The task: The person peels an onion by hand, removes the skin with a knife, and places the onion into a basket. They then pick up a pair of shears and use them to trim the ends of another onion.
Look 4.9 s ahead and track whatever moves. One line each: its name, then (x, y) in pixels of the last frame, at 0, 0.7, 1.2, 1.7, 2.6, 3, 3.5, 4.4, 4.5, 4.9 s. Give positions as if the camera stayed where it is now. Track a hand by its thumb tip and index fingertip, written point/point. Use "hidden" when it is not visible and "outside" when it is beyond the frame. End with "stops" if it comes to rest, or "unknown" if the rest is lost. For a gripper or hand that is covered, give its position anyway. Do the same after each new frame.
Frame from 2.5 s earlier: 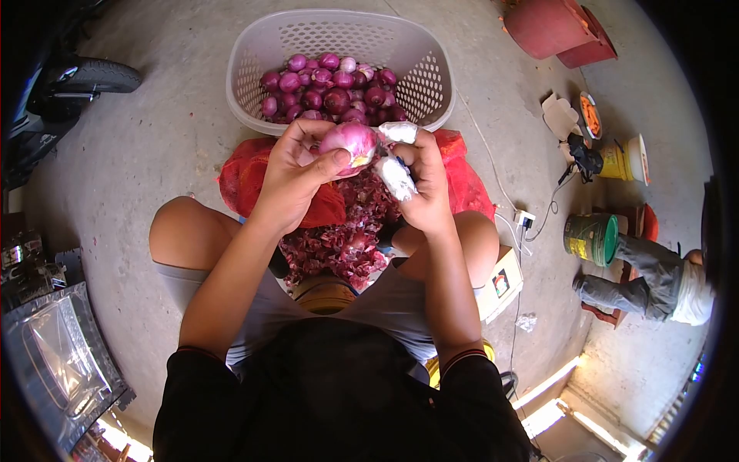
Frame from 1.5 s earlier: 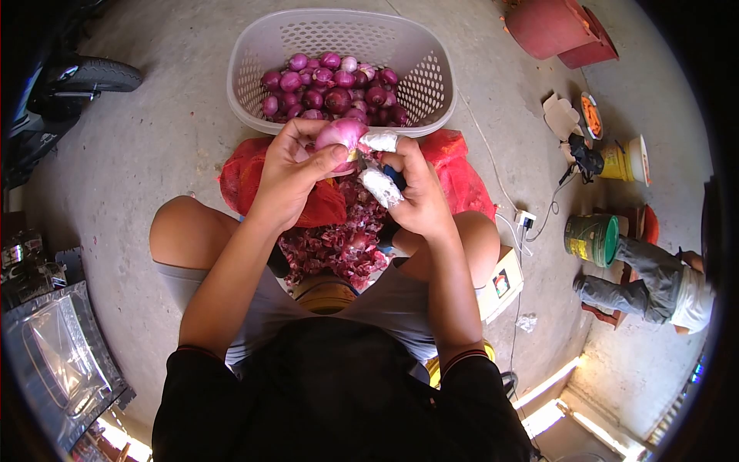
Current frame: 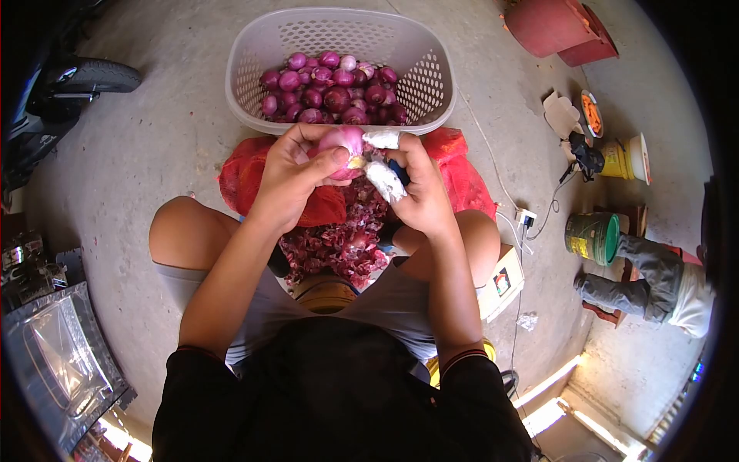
red onion: (341, 151) (345, 147) (340, 142) (336, 135) (327, 140) (321, 131) (324, 134) (324, 155) stops
small blue-handled knife: (389, 165) (389, 172) (381, 165) (376, 175) (374, 172) (373, 176) (375, 175) (380, 186) stops
left hand: (339, 152)/(335, 135) (336, 149)/(329, 128) (334, 143)/(325, 124) (332, 138)/(319, 118) (315, 142)/(322, 114) (319, 128)/(318, 107) (313, 122)/(326, 109) (303, 116)/(349, 139) (302, 117)/(348, 141) (306, 124)/(350, 139)
right hand: (370, 179)/(380, 137) (368, 184)/(383, 132) (361, 181)/(378, 139) (358, 188)/(367, 162) (358, 186)/(379, 136) (358, 187)/(379, 136) (365, 187)/(381, 132) (358, 203)/(369, 140) (359, 203)/(369, 141) (362, 203)/(358, 163)

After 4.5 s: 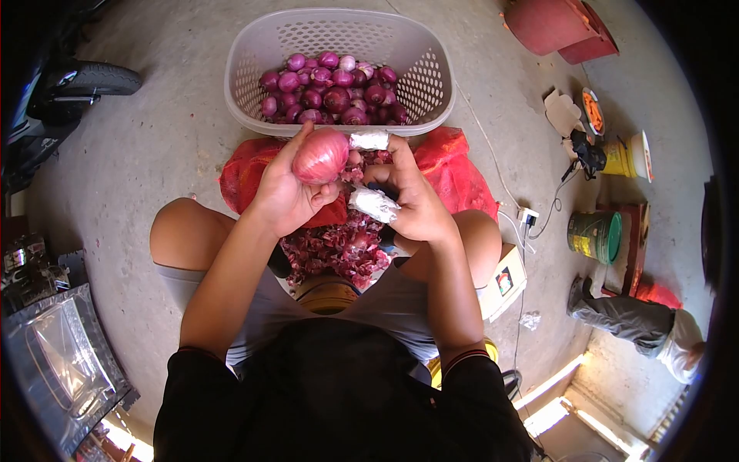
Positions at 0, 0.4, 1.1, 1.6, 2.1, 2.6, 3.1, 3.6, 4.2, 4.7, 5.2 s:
red onion: (320, 156) (320, 155) (322, 156) (325, 160) (324, 161) (324, 162) (328, 166) stops
left hand: (299, 118)/(345, 141) (303, 126)/(347, 140) (315, 138)/(348, 144) (319, 137)/(353, 152) (314, 136)/(350, 154) (319, 141)/(351, 153) (323, 143)/(353, 160) stops
right hand: (357, 203)/(367, 141) (360, 204)/(355, 163) (365, 207)/(358, 170) (365, 196)/(358, 167) (361, 207)/(356, 163) (364, 203)/(353, 171) stops

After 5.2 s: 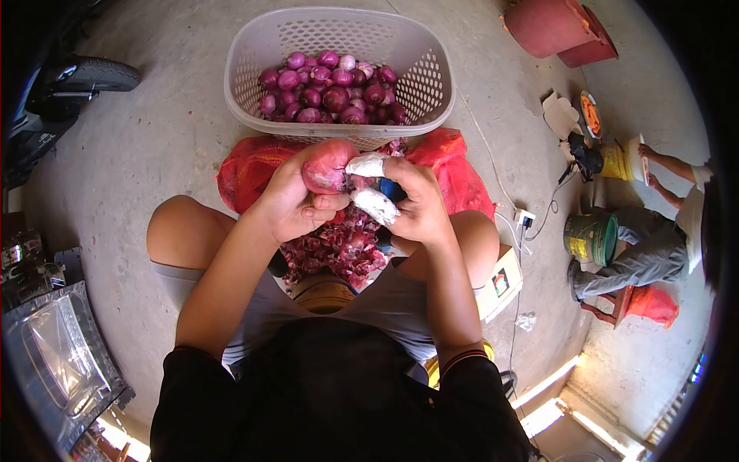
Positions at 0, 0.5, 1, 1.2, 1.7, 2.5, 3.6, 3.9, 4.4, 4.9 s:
red onion: (329, 167) (340, 181) (336, 177) (335, 177) (331, 175) (335, 184) (336, 189) (338, 189) (341, 179) (347, 183)
small blue-handled knife: (382, 186) (395, 174) (382, 194) (381, 191) (387, 189) (393, 189) (390, 187) (390, 182) (385, 195) (402, 172)
left hand: (325, 144)/(357, 162) (335, 152)/(363, 174) (330, 148)/(358, 169) (333, 150)/(358, 171) (329, 151)/(355, 166) (334, 160)/(358, 173) (339, 158)/(362, 184) (339, 152)/(363, 189) (333, 149)/(354, 175) (338, 148)/(357, 175)
right hand: (361, 199)/(359, 168) (370, 186)/(375, 153) (365, 213)/(366, 159) (362, 210)/(365, 159) (367, 208)/(376, 152) (372, 207)/(368, 169) (369, 207)/(369, 174) (370, 203)/(372, 166) (369, 213)/(373, 158) (378, 182)/(387, 150)

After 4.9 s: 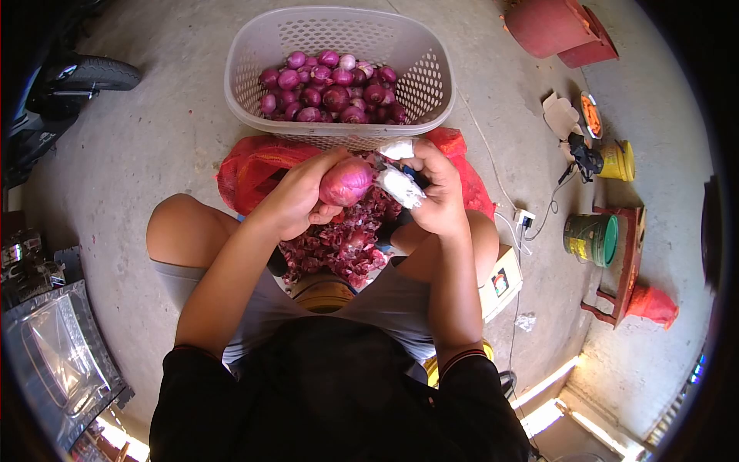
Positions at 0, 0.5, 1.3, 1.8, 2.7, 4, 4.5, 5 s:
red onion: (346, 181) (341, 177) (350, 160) (355, 165) hidden (350, 166) stops
small blue-handled knife: (402, 171) (378, 188) (399, 167) (397, 166) (392, 166) (395, 168) (384, 183) (387, 172)
left hand: (338, 147)/(356, 174) (330, 143)/(348, 157) (346, 152)/(350, 129) (358, 166)/(366, 136) unknown
right hand: (378, 181)/(387, 148) (366, 205)/(369, 158) (401, 160)/(392, 146) (386, 190)/(395, 162) (380, 188)/(388, 174) (384, 186)/(393, 174) (381, 203)/(383, 187) (379, 190)/(383, 174)

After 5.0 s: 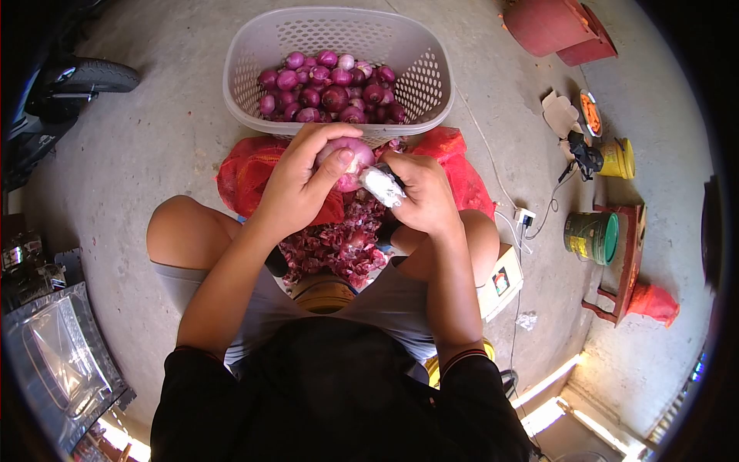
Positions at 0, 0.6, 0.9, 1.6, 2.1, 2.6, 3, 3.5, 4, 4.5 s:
small blue-handled knife: (387, 172) (389, 170) (381, 169) (379, 171) (375, 181) (381, 168) (380, 167) (378, 166) (371, 176) (377, 165)
left hand: (347, 155)/(355, 134) (344, 149)/(347, 133) (347, 152)/(348, 133) (338, 143)/(345, 135) (324, 129)/(341, 131) (328, 129)/(353, 133) (327, 129)/(355, 134) (328, 130)/(356, 136) (324, 127)/(351, 133) (321, 130)/(344, 129)
right hand: (379, 190)/(382, 174) (381, 190)/(388, 169) (377, 190)/(379, 173) (372, 186)/(375, 169) (364, 199)/(371, 178) (365, 190)/(376, 169) (363, 188)/(373, 171) (364, 188)/(369, 172) (362, 197)/(369, 181) (361, 186)/(371, 164)

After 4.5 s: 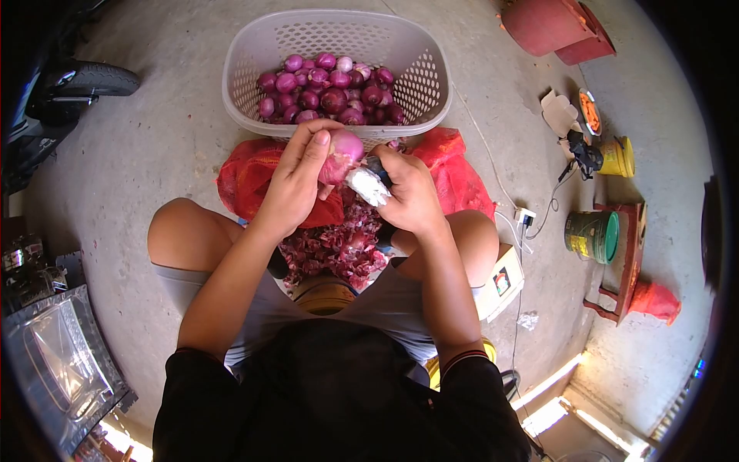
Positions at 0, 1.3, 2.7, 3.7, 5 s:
red onion: (338, 157) (339, 148) (334, 139) (339, 153) (330, 136)
small blue-handled knife: (374, 166) (376, 161) (386, 143) (372, 169) (380, 175)
left hand: (319, 132)/(341, 131) (335, 146)/(328, 120) (303, 125)/(338, 118) (312, 138)/(346, 123) (311, 133)/(320, 112)
right hand: (359, 187)/(369, 164) (363, 182)/(367, 168) (382, 169)/(384, 138) (361, 191)/(367, 177) (373, 194)/(378, 175)

